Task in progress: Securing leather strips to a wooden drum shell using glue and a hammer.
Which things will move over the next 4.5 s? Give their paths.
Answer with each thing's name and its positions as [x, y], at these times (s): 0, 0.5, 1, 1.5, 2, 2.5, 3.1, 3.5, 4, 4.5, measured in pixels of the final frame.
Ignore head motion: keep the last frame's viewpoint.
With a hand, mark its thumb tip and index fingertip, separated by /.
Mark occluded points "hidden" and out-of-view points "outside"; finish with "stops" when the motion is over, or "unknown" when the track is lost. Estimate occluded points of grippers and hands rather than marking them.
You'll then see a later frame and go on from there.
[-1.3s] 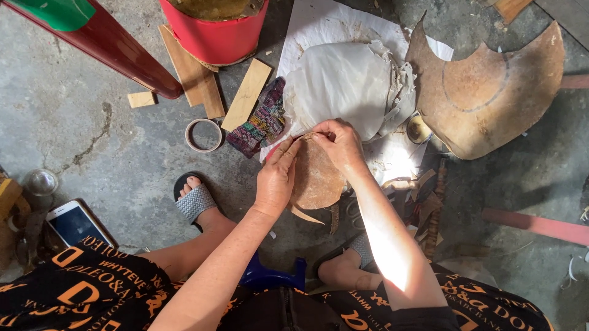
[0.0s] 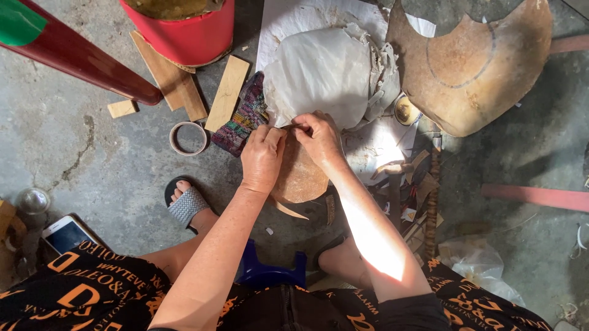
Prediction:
claw hammer with wooden handle: [394, 186] [394, 186] [411, 184] [411, 181] [319, 161] [314, 160] [314, 161] [314, 159] [340, 160] [335, 169]
left hand: [283, 136]/[282, 137] [283, 136]/[280, 137] [280, 136]/[278, 138] [283, 136]/[278, 136] [284, 136]/[278, 135] [285, 138]/[279, 137] [282, 137]/[277, 136] [282, 138]/[278, 134] [285, 154]/[271, 130] [285, 152]/[278, 129]
right hand: [295, 131]/[295, 120] [297, 132]/[294, 122] [408, 183]/[412, 182] [402, 185]/[412, 184] [313, 174]/[324, 157] [309, 170]/[319, 152] [309, 170]/[318, 149] [311, 170]/[319, 151] [329, 145]/[331, 147] [328, 157]/[330, 165]

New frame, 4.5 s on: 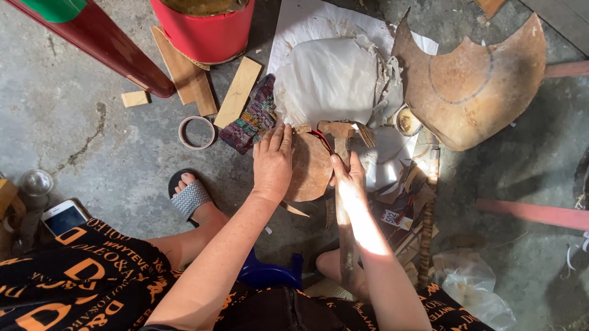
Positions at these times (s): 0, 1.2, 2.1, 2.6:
claw hammer with wooden handle: [342, 165] [330, 161] [323, 158] [316, 158]
right hand: [335, 156]/[336, 163] [322, 169]/[332, 153] [315, 171]/[328, 159] [317, 165]/[323, 150]

